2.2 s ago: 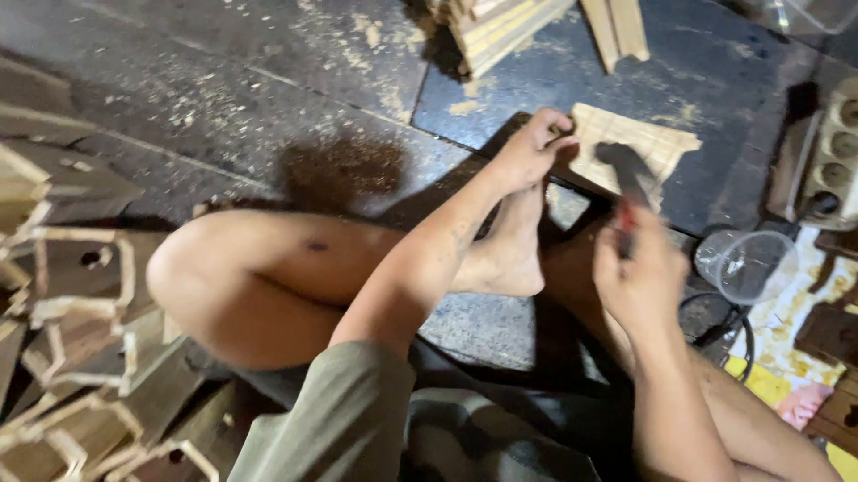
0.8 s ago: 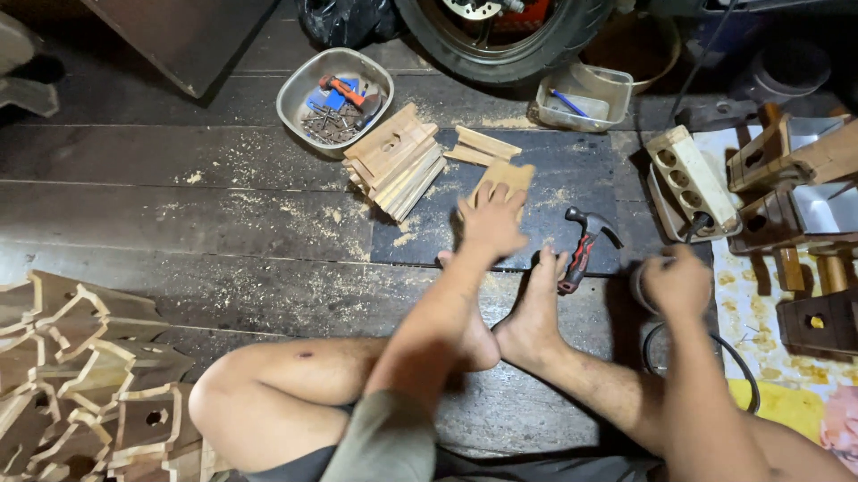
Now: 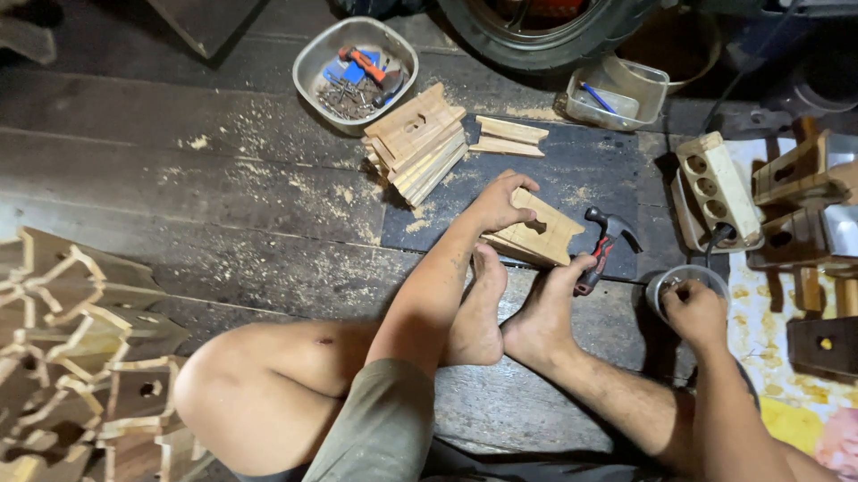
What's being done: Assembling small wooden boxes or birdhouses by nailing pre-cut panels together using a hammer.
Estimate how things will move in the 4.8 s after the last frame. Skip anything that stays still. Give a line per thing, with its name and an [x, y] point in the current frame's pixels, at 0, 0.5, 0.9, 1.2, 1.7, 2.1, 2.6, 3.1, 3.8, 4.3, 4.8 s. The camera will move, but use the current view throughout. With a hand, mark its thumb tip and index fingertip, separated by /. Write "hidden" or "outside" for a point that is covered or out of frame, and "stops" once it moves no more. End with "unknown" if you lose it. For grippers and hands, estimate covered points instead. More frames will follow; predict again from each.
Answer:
claw hammer with red and black handle: [603, 245] [603, 245] [603, 245] [603, 245] [603, 245] [603, 245] [603, 245] [603, 245] [613, 234] [534, 236] [530, 237]
tapered wooden box: [536, 229] [534, 231] [537, 228] [539, 226] [536, 226] [540, 223] stops
small nail: hidden hidden hidden hidden [633, 275] [535, 236] [520, 223] hidden hidden hidden hidden
left hand: [535, 216]/[537, 190] [518, 198]/[519, 189] [524, 183]/[523, 180] [524, 183]/[517, 185] [521, 184]/[511, 188] [524, 186]/[522, 178] [533, 181]/[522, 179] [532, 182]/[524, 180] [527, 182]/[521, 177] [520, 182]/[514, 178] [521, 182]/[514, 178]
right hand: [669, 291]/[673, 293] [677, 284]/[682, 280] [675, 289]/[684, 286] [678, 287]/[681, 283] [633, 272]/[636, 271] [544, 242]/[540, 233] [525, 227]/[530, 216] [518, 223]/[521, 211] [602, 252]/[607, 252] [524, 273]/[540, 227] [525, 277]/[534, 228]

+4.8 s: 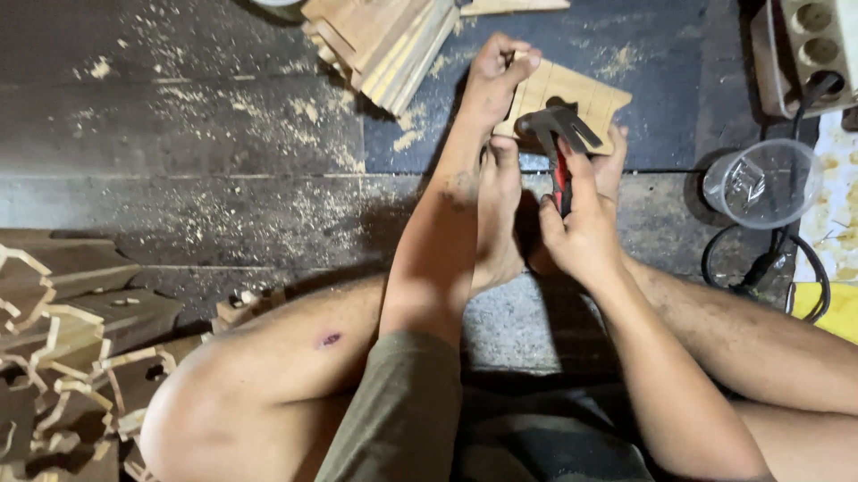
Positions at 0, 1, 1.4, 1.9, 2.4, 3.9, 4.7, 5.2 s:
claw hammer with red and black handle: [559, 151] [563, 156] [553, 161] [574, 170] [694, 142] hidden [642, 178] [675, 123]
tapered wooden box: [563, 107] [568, 100] [561, 104] [564, 102] [547, 115] [530, 110] [544, 117] [541, 122]
narrow wooden slat: outside outside outside outside outside outside [531, 86] [529, 110]
left hand: [536, 60]/[525, 55] [537, 51]/[528, 51] [534, 54]/[524, 42] [536, 45]/[530, 34] [519, 134]/[506, 73] [496, 161]/[499, 139] [538, 149]/[553, 3] [529, 163]/[545, 50]
right hand: [553, 205]/[564, 137] [555, 202]/[564, 145] [542, 198]/[558, 139] [552, 205]/[590, 136] [667, 157]/[721, 122] [527, 29]/outside [598, 114]/[654, 26] [649, 148]/[664, 136]

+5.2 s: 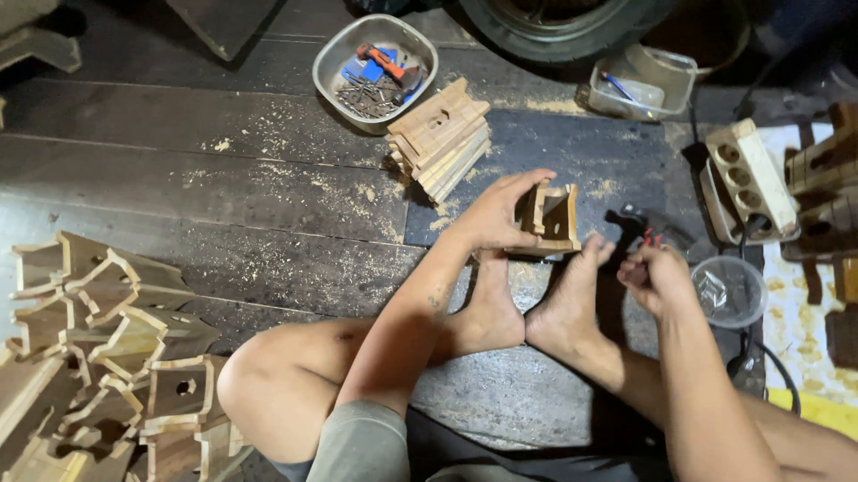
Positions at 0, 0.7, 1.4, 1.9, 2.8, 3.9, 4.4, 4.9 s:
claw hammer with red and black handle: [648, 238] [567, 227] [552, 231] [557, 235] [584, 228] [669, 262] [651, 248] [665, 244]
tapered wooden box: [547, 220] [535, 223] [538, 224] [536, 227] [536, 223] [566, 209] [597, 216] [576, 208]
narrow wooden slat: [539, 210] [528, 209] hidden hidden [524, 219] [577, 195] hidden hidden
left hand: [537, 247]/[552, 175] [530, 246]/[547, 174] [535, 253]/[544, 182] [534, 257]/[544, 187] [521, 265]/[506, 174] [553, 233]/[584, 154] [578, 231]/[624, 164] [560, 250]/[572, 176]
right hand: [631, 257]/[642, 249] [573, 266]/[573, 218] [565, 266]/[554, 228] [568, 274]/[562, 233] [590, 273]/[598, 230] [649, 284]/[680, 259] [631, 272]/[651, 251] [645, 276]/[674, 247]

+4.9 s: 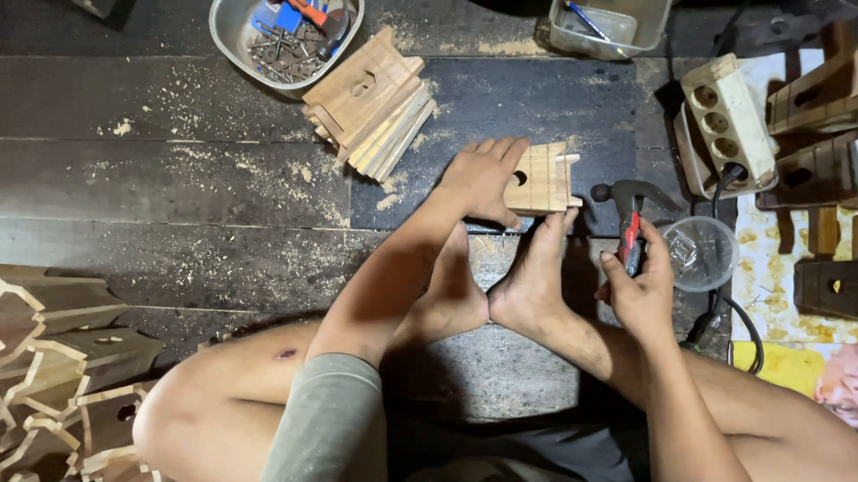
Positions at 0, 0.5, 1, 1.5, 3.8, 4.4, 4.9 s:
claw hammer with red and black handle: [630, 222] [568, 238] [611, 244] [608, 262] [606, 279] [632, 218] [573, 211]
tapered wooden box: [534, 178] [534, 180] [533, 179] [535, 181] [543, 181] [549, 190] [550, 181]
left hand: [518, 227]/[528, 140] [528, 221]/[524, 150] [526, 227]/[523, 148] [535, 223]/[532, 140] [545, 216]/[556, 154] [554, 222]/[537, 177] [541, 207]/[554, 156]
right hand: [610, 253]/[642, 217] [574, 275]/[582, 239] [602, 277]/[628, 242] [602, 281]/[612, 263] [554, 204]/[563, 194] [624, 259]/[646, 213] [581, 257]/[574, 205]

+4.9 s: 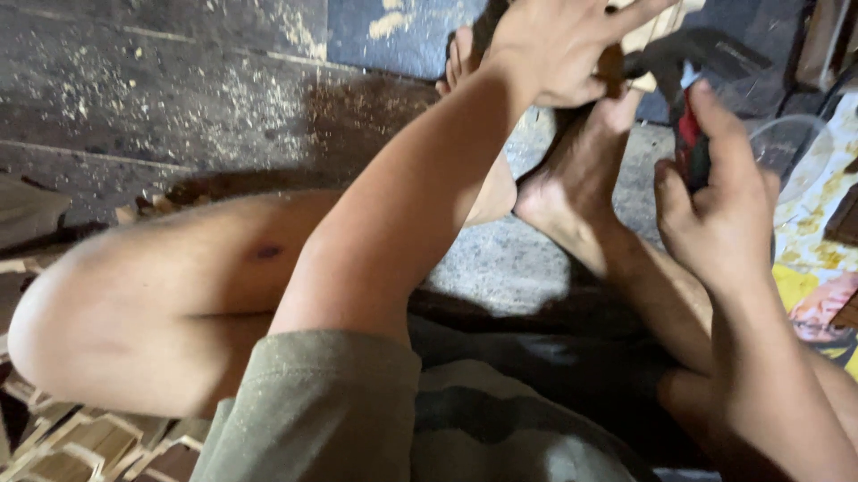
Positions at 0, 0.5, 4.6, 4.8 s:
claw hammer with red and black handle: [692, 100] [679, 97] [681, 92] [686, 78]
tapered wooden box: [641, 37] [633, 25] hidden [642, 15]
left hand: [609, 78]/outside [608, 97]/outside unknown

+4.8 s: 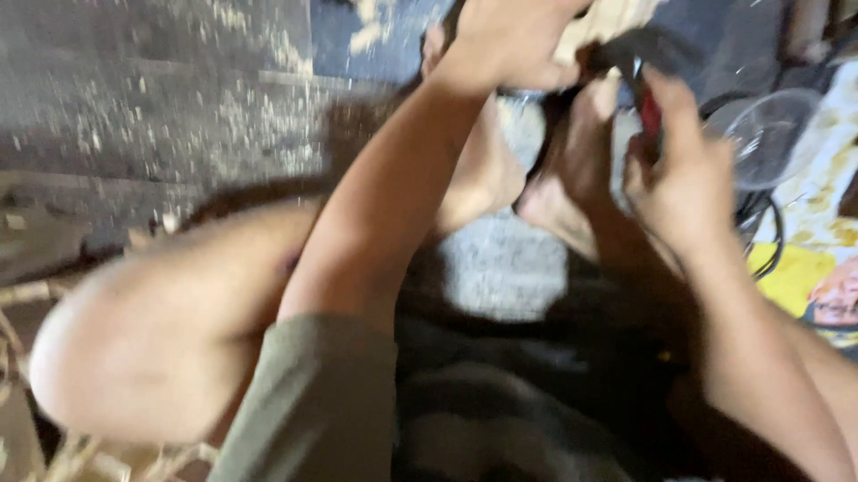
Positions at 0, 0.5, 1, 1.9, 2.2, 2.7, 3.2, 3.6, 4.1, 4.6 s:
claw hammer with red and black handle: [646, 83] [791, 155] [672, 131] [684, 185] [654, 162] [668, 103] [818, 372] [687, 285] [780, 351] [732, 179]
tapered wooden box: [606, 27] [590, 40] [583, 146] [565, 124] [567, 131] [562, 119] [684, 109] [706, 158] [760, 119] outside
narrow wooden slat: hidden hidden hidden hidden hidden hidden [642, 145] [557, 105] [436, 48] [436, 48]
left hand: [580, 74]/[580, 21] [556, 111]/outside [540, 170]/[579, 65] [541, 165]/[532, 140] [543, 173]/[571, 136] [546, 182]/[557, 14] [579, 90]/[696, 60] [610, 149]/[706, 105] outside [638, 60]/outside
right hand: [649, 161]/[661, 88] [705, 178]/[771, 165] [618, 168]/[687, 118] [653, 209]/[700, 180] [587, 198]/[666, 143] [595, 162]/[691, 90] [735, 382]/[757, 384] [631, 327]/[644, 319] [714, 347]/[726, 354] [686, 193]/[730, 169]

